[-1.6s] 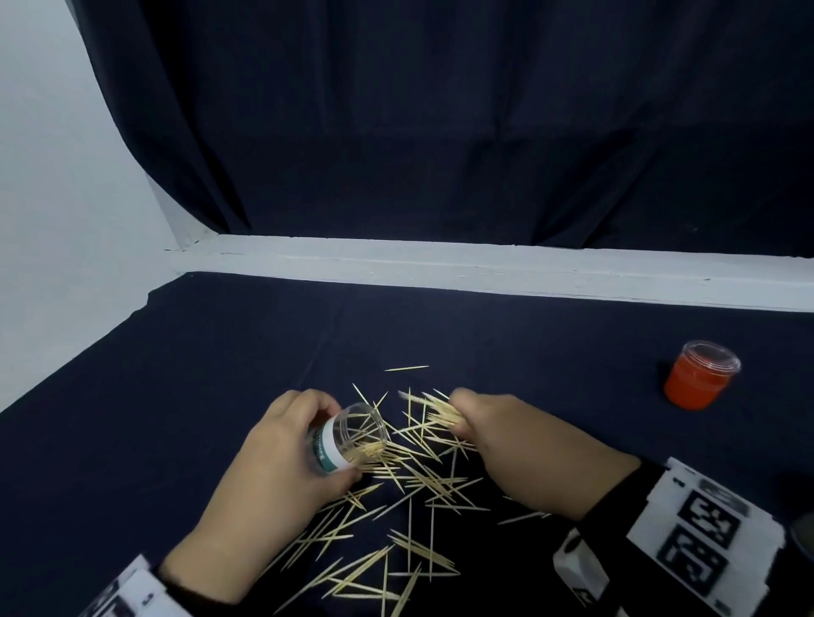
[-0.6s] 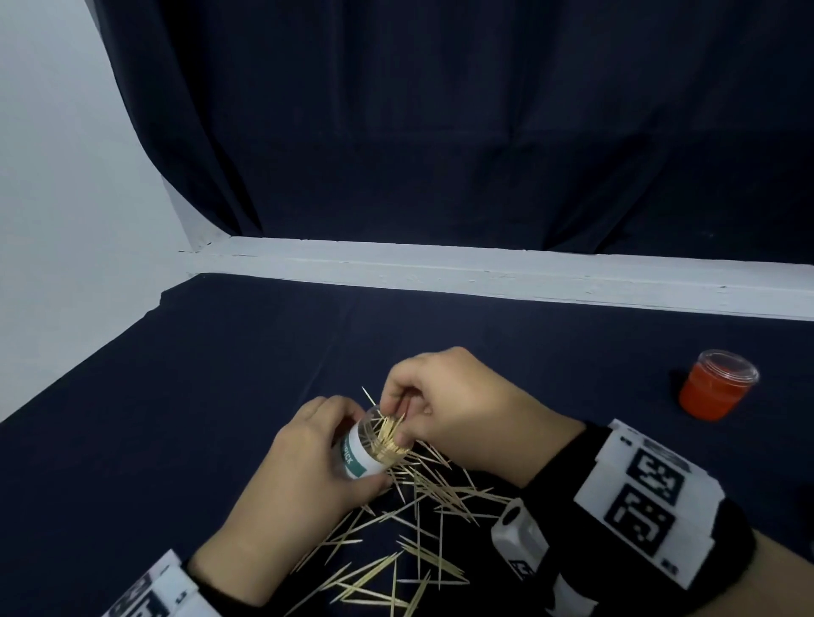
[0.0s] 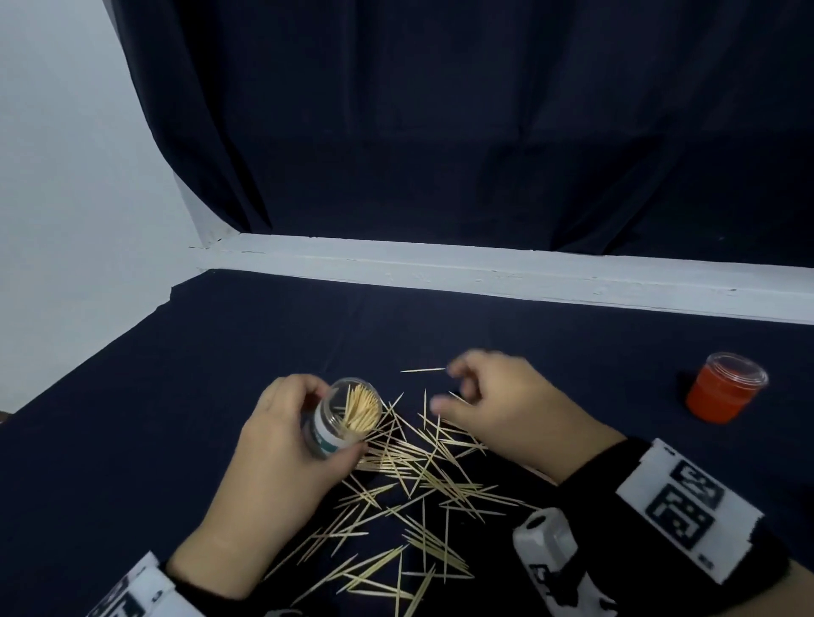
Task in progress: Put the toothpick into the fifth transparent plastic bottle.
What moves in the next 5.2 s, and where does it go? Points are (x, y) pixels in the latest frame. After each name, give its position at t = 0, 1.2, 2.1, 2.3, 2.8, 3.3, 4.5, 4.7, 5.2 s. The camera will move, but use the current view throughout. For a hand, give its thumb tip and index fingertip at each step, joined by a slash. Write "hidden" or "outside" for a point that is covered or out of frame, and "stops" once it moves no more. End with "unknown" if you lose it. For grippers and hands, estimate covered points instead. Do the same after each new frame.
clear plastic bottle with white and teal label: (341, 417) (240, 471) (260, 470) (279, 469) (302, 453) (303, 442) (300, 436) (292, 440) (289, 433)
bunch of wooden toothpicks: hidden (354, 465) (343, 409) (326, 427) (324, 442) (316, 432) (313, 430) (308, 437) (306, 435)
left hand: (370, 452)/(342, 406) (273, 497)/(228, 455) (287, 492)/(252, 451) (302, 495)/(271, 454) (325, 472)/(301, 427) (333, 468)/(301, 421) (325, 463)/(295, 419) (322, 461)/(293, 421) (310, 455)/(287, 413)
right hand: (424, 404)/(441, 376) (357, 511)/(355, 445) (366, 428)/(369, 431) (370, 424)/(356, 437) (333, 441)/(306, 427) (322, 422)/(285, 399) (322, 420)/(313, 404) (304, 440)/(297, 443) (304, 418)/(292, 417)

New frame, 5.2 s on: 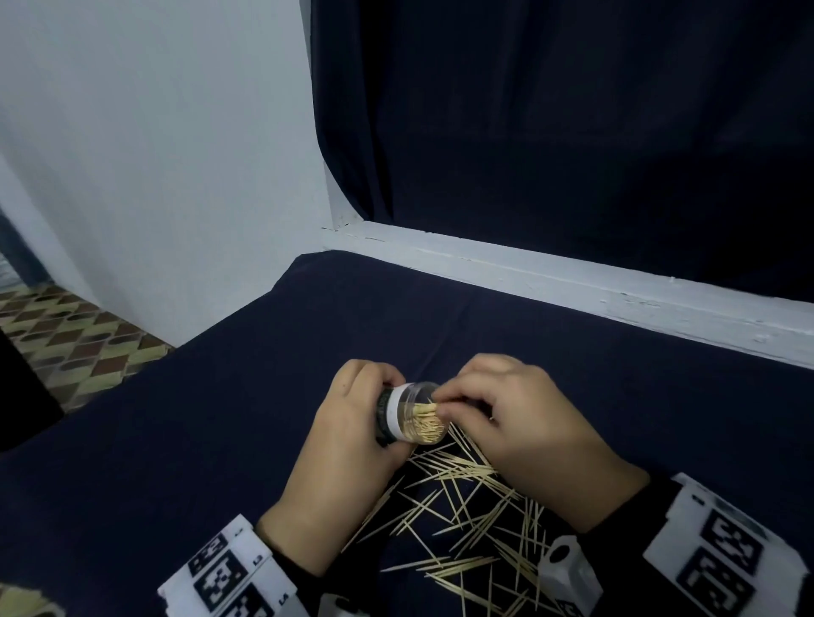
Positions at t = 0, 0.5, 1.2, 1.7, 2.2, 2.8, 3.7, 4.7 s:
clear plastic bottle with white and teal label: (411, 413) (387, 398) (387, 402) (387, 406) (388, 406) (388, 405) (390, 407) (396, 413)
bunch of wooden toothpicks: hidden (460, 465) (460, 465) (460, 465) (450, 464) (451, 467) (440, 474) (464, 398)
left hand: (424, 439)/(414, 395) (396, 428)/(383, 385) (395, 431)/(380, 386) (393, 431)/(379, 389) (397, 432)/(381, 387) (395, 432)/(381, 389) (401, 432)/(384, 390) (405, 437)/(392, 397)
right hand: (430, 403)/(417, 399) (533, 391)/(524, 362) (574, 420)/(575, 418) (501, 444)/(474, 442) (447, 485)/(460, 446) (458, 493)/(443, 410) (442, 495)/(443, 432) (478, 414)/(491, 421)

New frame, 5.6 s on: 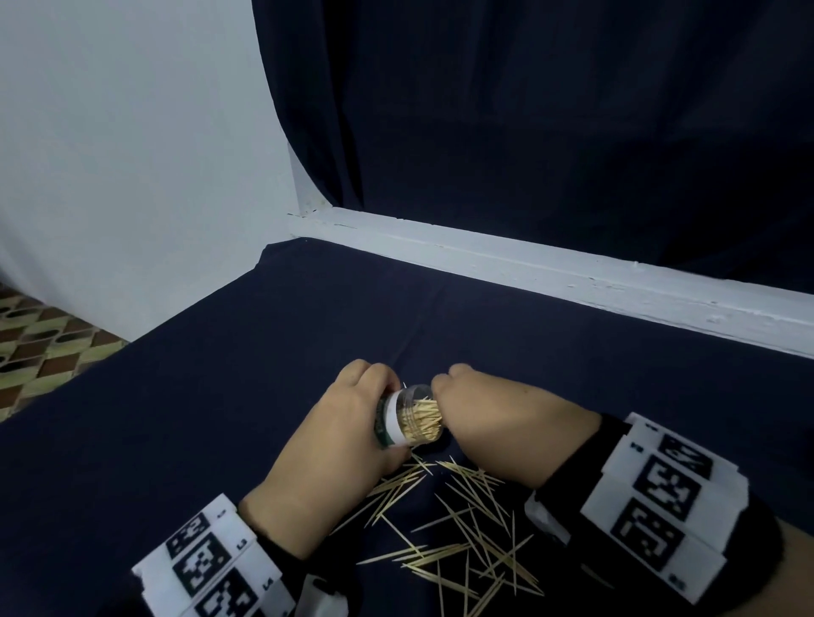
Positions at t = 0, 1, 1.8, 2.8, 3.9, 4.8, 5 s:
clear plastic bottle with white and teal label: (410, 417) (404, 391) (448, 386) (447, 387) (454, 395) (442, 391) (451, 393)
bunch of wooden toothpicks: (427, 415) (431, 393) (462, 395) (462, 396) (471, 406) hidden hidden
left hand: (416, 446)/(409, 398) (424, 422)/(406, 376) (453, 412)/(443, 363) (455, 411)/(445, 366) (453, 424)/(453, 376) (445, 425)/(438, 375) (450, 428)/(444, 377)
right hand: (455, 413)/(439, 399) (434, 374)/(432, 359) (479, 399)/(460, 390) (473, 396)/(453, 381) (505, 404)/(478, 383) (598, 530)/(584, 516) (621, 517)/(601, 480)

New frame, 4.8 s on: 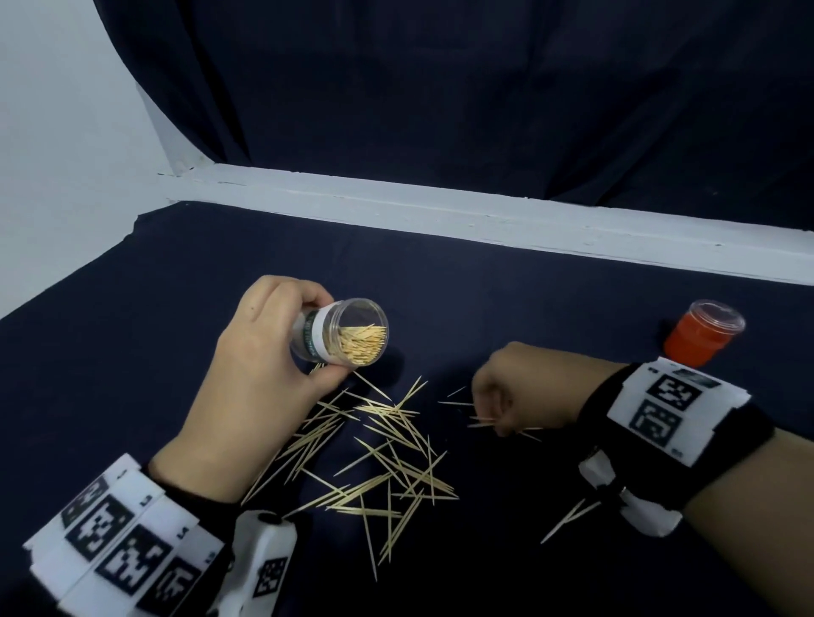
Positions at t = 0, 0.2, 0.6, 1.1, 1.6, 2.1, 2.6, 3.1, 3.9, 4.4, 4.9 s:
clear plastic bottle with white and teal label: (341, 333) (351, 334) (353, 336) (354, 337) (343, 336) (299, 330) (291, 324) (290, 327) (289, 329) (290, 333) (304, 342)
bunch of wooden toothpicks: hidden hidden hidden hidden hidden (390, 421) (363, 411) (364, 402) (356, 399) (350, 409) (368, 322)
pair of wooden toothpicks: (568, 519) (568, 519) (568, 519) (568, 519) (525, 500) hidden hidden hidden hidden hidden hidden
left hand: (350, 367)/(332, 318) (356, 369)/(340, 319) (364, 369)/(345, 319) (360, 373)/(343, 320) (355, 367)/(335, 317) (318, 362)/(286, 312) (310, 356)/(276, 309) (309, 360)/(274, 312) (306, 361)/(273, 314) (307, 365)/(279, 320) (315, 373)/(296, 329)
right hand: (501, 434)/(489, 425) (518, 418)/(501, 391) (521, 440)/(510, 431) (597, 521)/(551, 478) (535, 495)/(533, 489) (448, 466)/(453, 464) (404, 509)/(340, 484) (363, 410)/(347, 389) (348, 420)/(352, 383) (370, 382)/(364, 392) (370, 336)/(395, 344)

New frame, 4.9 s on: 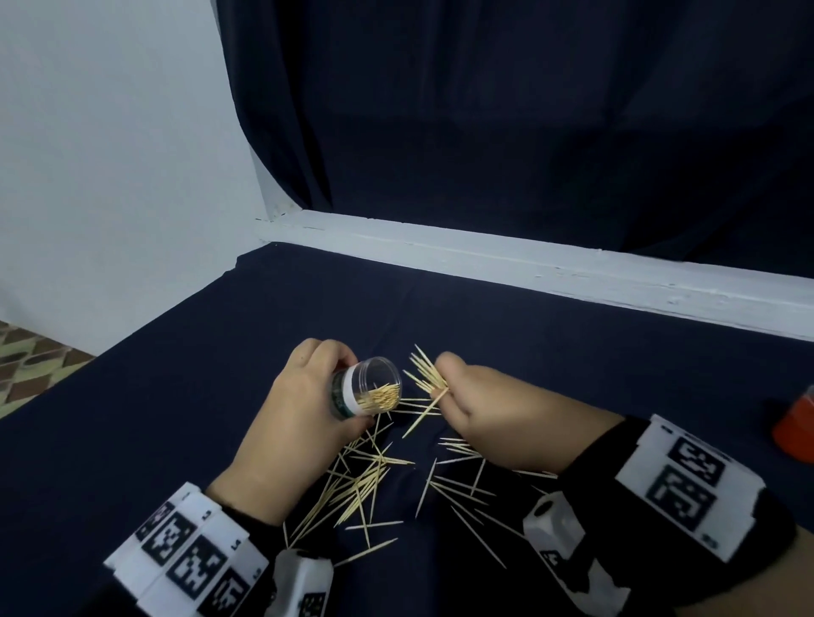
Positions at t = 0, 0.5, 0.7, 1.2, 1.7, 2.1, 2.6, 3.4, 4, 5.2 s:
clear plastic bottle with white and teal label: (366, 388) (388, 397) (389, 394) (387, 382) (392, 391) (390, 380) (387, 377) (389, 375) (390, 379) (370, 377)
bunch of wooden toothpicks: (429, 377) (411, 394) (408, 387) (404, 380) (406, 391) (409, 380) (403, 379) (402, 383) hidden hidden
left hand: (373, 419)/(360, 375) (401, 432)/(387, 380) (407, 432)/(387, 378) (409, 422)/(381, 370) (410, 429)/(395, 377) (403, 415)/(385, 368) (399, 406)/(383, 362) (398, 402)/(381, 357) (390, 409)/(377, 362) (380, 407)/(357, 364)
right hand: (429, 390)/(454, 401) (417, 402)/(413, 366) (399, 393)/(397, 349) (413, 354)/(419, 330) (403, 388)/(400, 377) (415, 401)/(416, 382) (397, 408)/(401, 390) (416, 380)/(414, 373) (534, 433)/(538, 444) (459, 513)/(469, 492)

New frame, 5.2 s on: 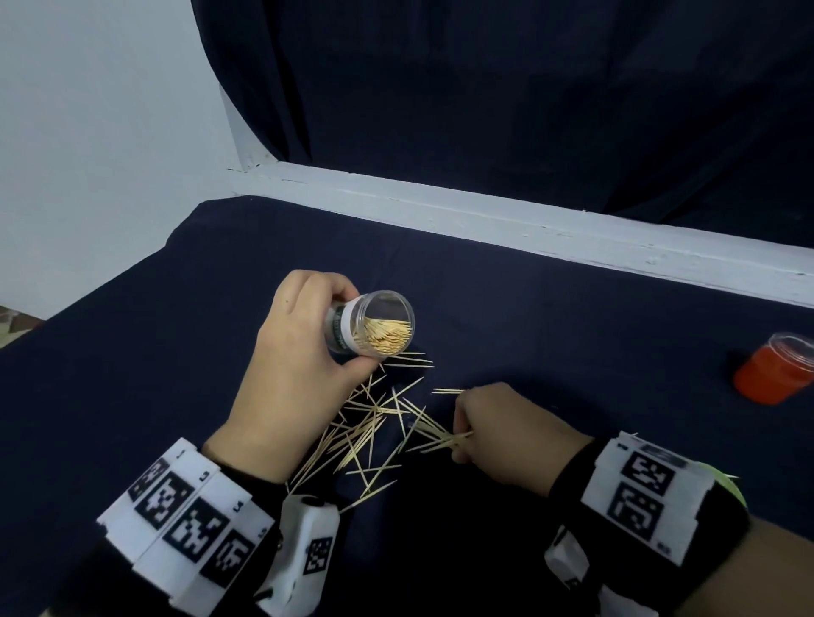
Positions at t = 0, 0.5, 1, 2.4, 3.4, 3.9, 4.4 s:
clear plastic bottle with white and teal label: (371, 324) (316, 324) (302, 325) (311, 332) (329, 339) (337, 347) (351, 349)
bunch of wooden toothpicks: hidden hidden (394, 405) (400, 409) (404, 405) (428, 380) (410, 328)
left hand: (380, 355)/(359, 310) (335, 354)/(301, 309) (321, 356)/(285, 310) (329, 361)/(299, 317) (343, 366)/(322, 325) (348, 375)/(329, 330) (363, 384)/(346, 335)
right hand: (454, 455)/(463, 437) (424, 360)/(392, 339) (408, 396)/(364, 401) (392, 449)/(361, 370) (419, 405)/(416, 405) (440, 390)/(446, 389) (414, 337)/(418, 340)

